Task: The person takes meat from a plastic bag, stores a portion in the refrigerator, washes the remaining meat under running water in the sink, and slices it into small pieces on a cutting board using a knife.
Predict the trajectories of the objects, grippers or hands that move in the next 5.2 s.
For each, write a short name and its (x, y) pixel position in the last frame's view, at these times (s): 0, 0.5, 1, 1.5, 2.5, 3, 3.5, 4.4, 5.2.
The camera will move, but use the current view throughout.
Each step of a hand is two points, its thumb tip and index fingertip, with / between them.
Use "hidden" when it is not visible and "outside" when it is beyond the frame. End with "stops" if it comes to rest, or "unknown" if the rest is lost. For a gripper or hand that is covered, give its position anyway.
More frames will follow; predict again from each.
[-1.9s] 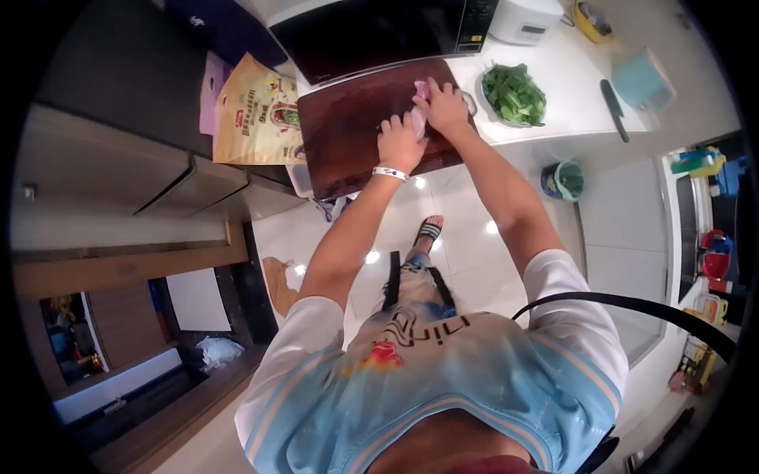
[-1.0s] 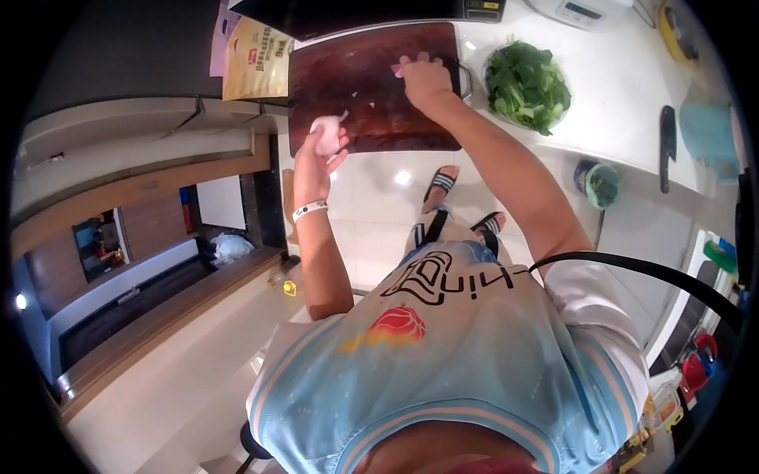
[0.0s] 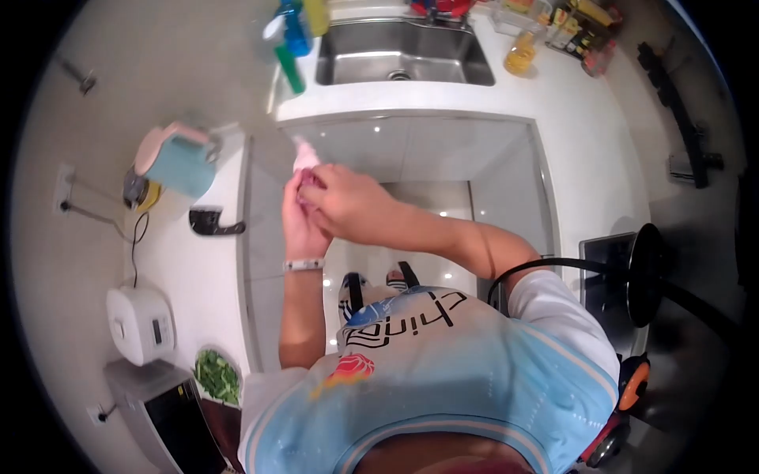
white fatty piece of pork: (306, 158) (404, 31) (405, 34) (397, 34) (395, 46) (393, 47) (394, 41) (413, 32) (396, 32)
larger pink piece of lean meat: (311, 184) (405, 44) (402, 41) (402, 39) (403, 51) (401, 53) (392, 52) (408, 43) (399, 42)
smaller pink piece of lean meat: hidden (458, 27) (434, 35) (418, 39) (383, 49) (385, 54) (384, 50) hidden (392, 37)
chrome faucet handle: hidden (459, 9) (443, 13) stops
left hand: (294, 176)/(314, 166) (403, 33)/(410, 38) (400, 32)/(407, 37) (402, 36)/(397, 31) (380, 43)/(386, 44) (383, 45)/(388, 48) (381, 44)/(387, 45) (406, 33)/(409, 37) (390, 31)/(394, 37)
right hand: (315, 213)/(308, 195) (456, 8)/(460, 19) (436, 21)/(431, 29) (398, 32)/(387, 32) (400, 38)/(396, 38) (396, 40)/(392, 41) (397, 45)/(389, 45) (417, 38)/(407, 38) (405, 36)/(394, 33)

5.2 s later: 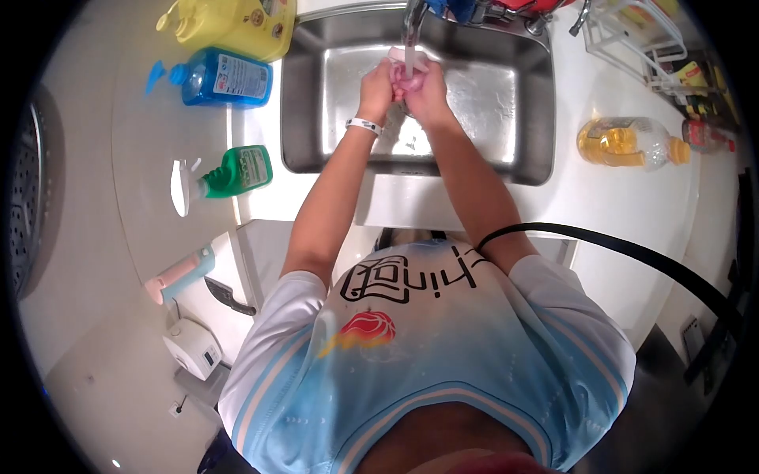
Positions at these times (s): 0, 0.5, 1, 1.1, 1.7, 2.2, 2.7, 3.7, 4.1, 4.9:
white fatty piece of pork: (406, 57) (390, 67) (409, 70) (412, 73) (404, 73) (365, 82) (415, 73) (493, 27) (476, 92) (285, 355)
larger pink piece of lean meat: (409, 81) (405, 88) (426, 99) (428, 99) (417, 96) (391, 85) (427, 93) (505, 42) (496, 97) (297, 351)
smaller pink piece of lean meat: (396, 77) (382, 98) (402, 97) (399, 98) (383, 99) (370, 100) (376, 97) (388, 91) (346, 225) (309, 379)
left hand: (392, 63)/(399, 74) (378, 79)/(386, 86) (399, 64)/(406, 65) (406, 68)/(407, 67) (399, 73)/(405, 69) (354, 80)/(368, 73) (413, 73)/(419, 73) (385, 90)/(384, 82) (399, 121)/(396, 114) (307, 395)/(307, 393)
right hand: (424, 59)/(404, 56) (410, 62)/(402, 62) (416, 73)/(414, 75) (418, 74)/(417, 77) (416, 71)/(410, 72) (397, 64)/(386, 67) (422, 58)/(411, 66) (494, 17)/outside (471, 86)/(473, 82) (278, 374)/(277, 368)

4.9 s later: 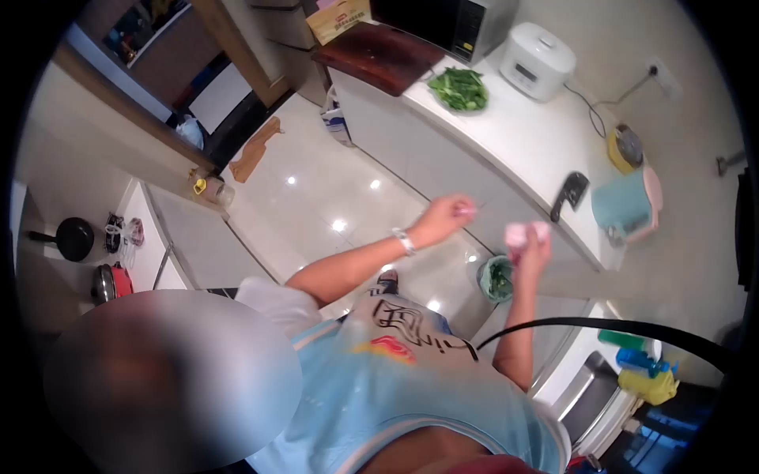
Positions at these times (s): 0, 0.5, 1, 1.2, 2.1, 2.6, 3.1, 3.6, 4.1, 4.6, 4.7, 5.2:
white fatty piece of pork: (524, 233) (398, 26) (384, 57) (384, 57) (384, 57) (385, 55) (379, 52) (379, 60) (371, 46) (370, 46) (369, 47) (363, 47)
larger pink piece of lean meat: (517, 252) (474, 107) (426, 15) (409, 5) (385, 35) stops
smaller pink piece of lean meat: (466, 211) (340, 93) (365, 26) stops
black kitchen knife: (569, 194) (569, 194) (569, 194) (569, 194) (569, 194) (575, 189) (438, 53) (409, 58) (409, 61) (387, 40) (385, 41) (369, 46)
left hand: (475, 217)/(472, 213) (344, 89)/(343, 89) (354, 35)/(357, 32) (359, 43)/(366, 34) (363, 34)/(369, 26) (374, 55)/(376, 50) (355, 56)/(359, 54) (378, 52)/(390, 58) (364, 51)/(365, 45) (365, 52)/(371, 45) (362, 53)/(368, 48) (356, 53)/(362, 50)
right hand: (533, 225)/(532, 225) (391, 37)/(397, 34) (411, 7)/(421, 5) outside (561, 204)/(576, 211) (571, 181)/(574, 201) (417, 70)/(417, 76) (383, 67)/(384, 78) (387, 69)/(389, 79) (379, 44)/(384, 57) (377, 44)/(384, 57) (365, 44)/(373, 58)

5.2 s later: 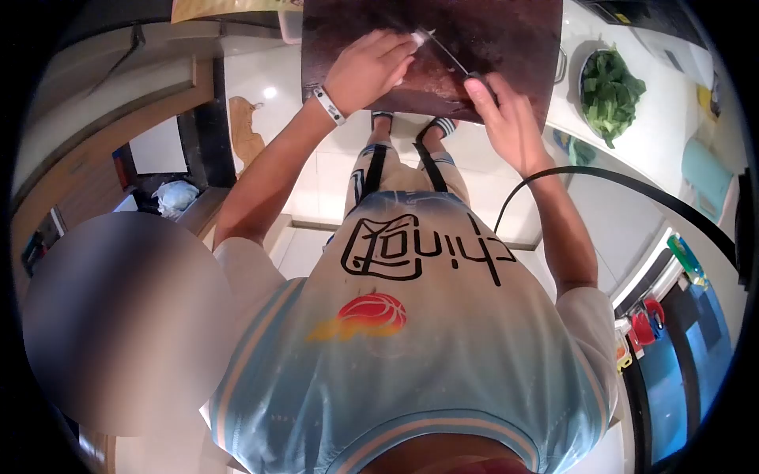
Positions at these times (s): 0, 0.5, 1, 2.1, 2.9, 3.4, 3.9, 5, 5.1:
white fatty piece of pork: (415, 41) (417, 45) (405, 45) hidden (382, 63) stops
black kitchen knife: (454, 59) (446, 58) (428, 45) (589, 154) (578, 154) (556, 141) (549, 118) (467, 81) (475, 97)
left hand: (407, 62)/(412, 46) (408, 61)/(415, 47) (403, 60)/(408, 48) (443, 52)/(439, 43) (453, 75)/(451, 70) (473, 37)/(472, 26) (369, 69)/(368, 56) (320, 236)/(310, 230) (333, 196)/(320, 187)
right hand: (468, 83)/(481, 91) (458, 86)/(465, 88) (447, 76)/(454, 89) (593, 185)/(571, 191) (583, 188)/(564, 197) (562, 179)/(541, 191) (547, 166)/(525, 177) (510, 111)/(495, 131) (509, 122)/(498, 139)

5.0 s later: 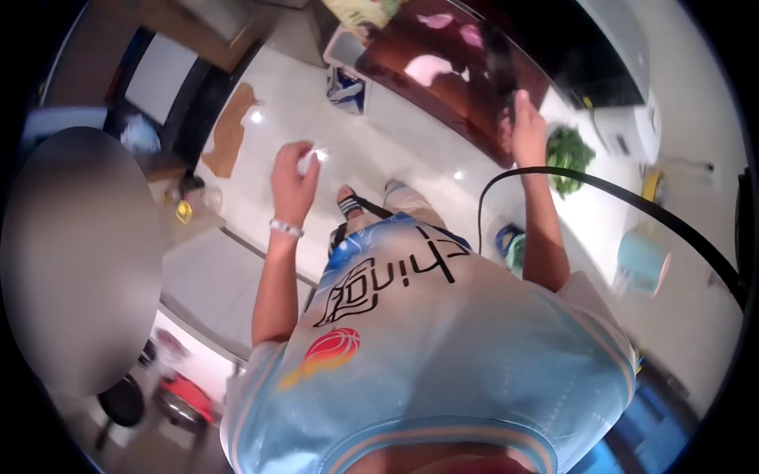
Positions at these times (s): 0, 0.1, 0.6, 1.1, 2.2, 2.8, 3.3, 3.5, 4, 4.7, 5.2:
white fatty piece of pork: (427, 69) (427, 69) (442, 64) (431, 63) (431, 67) (426, 57) (426, 65) (436, 65) (432, 68) (432, 73) (431, 74)
black kitchen knife: (502, 69) (495, 93) (479, 90) (487, 72) (453, 62) (457, 66) (489, 85) (475, 85) (453, 78) (448, 79) (445, 90)
left hand: (319, 157)/(314, 148) (363, 117)/(359, 105) (441, 67)/(442, 53) (431, 62)/(437, 51) (429, 66)/(436, 58) (425, 58)/(430, 52) (425, 70)/(435, 57) (427, 74)/(438, 63) stops
right hand: (521, 90)/(504, 113) (512, 113)/(496, 134) (495, 108)/(484, 129) (491, 98)/(476, 120) (466, 74)/(467, 94) (474, 85)/(471, 111) (500, 104)/(494, 127) (491, 106)/(488, 129) (467, 97)/(457, 121) (452, 89)/(446, 112) (452, 103)/(445, 124)

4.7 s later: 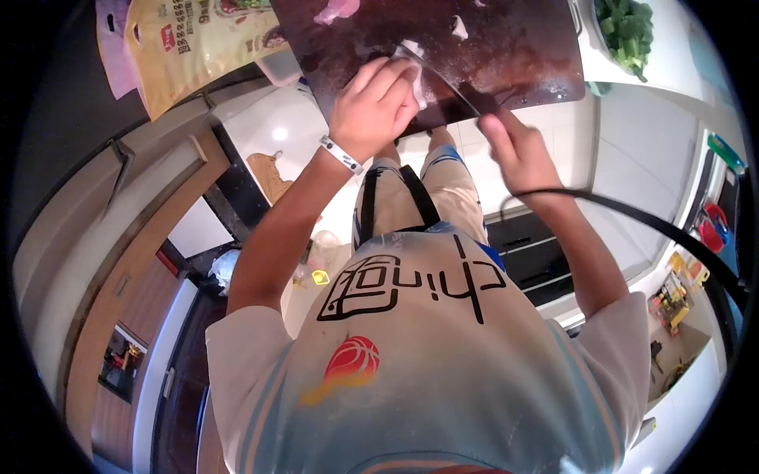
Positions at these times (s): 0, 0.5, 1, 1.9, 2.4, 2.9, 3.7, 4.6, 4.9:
white fatty piece of pork: (415, 76) (415, 81) (413, 85) (416, 88) (416, 88) (416, 95) (417, 99) (401, 101) (402, 96)
black kitchen knife: (448, 85) (458, 100) (440, 96) (456, 102) (429, 81) (442, 95) (427, 91) (480, 79) (504, 70)
left hand: (407, 90)/(412, 76) (408, 91)/(411, 77) (408, 95)/(405, 85) (408, 92)/(412, 77) (407, 94)/(412, 79) (407, 97)/(406, 84) (408, 99)/(407, 85) (389, 122)/(406, 82) (395, 113)/(402, 78)
right hand: (476, 117)/(484, 129) (489, 133)/(494, 143) (483, 135)/(489, 147) (492, 131)/(492, 145) (472, 110)/(476, 122) (479, 125)/(492, 141) (474, 123)/(472, 127) (515, 101)/(508, 134) (535, 79)/(516, 121)

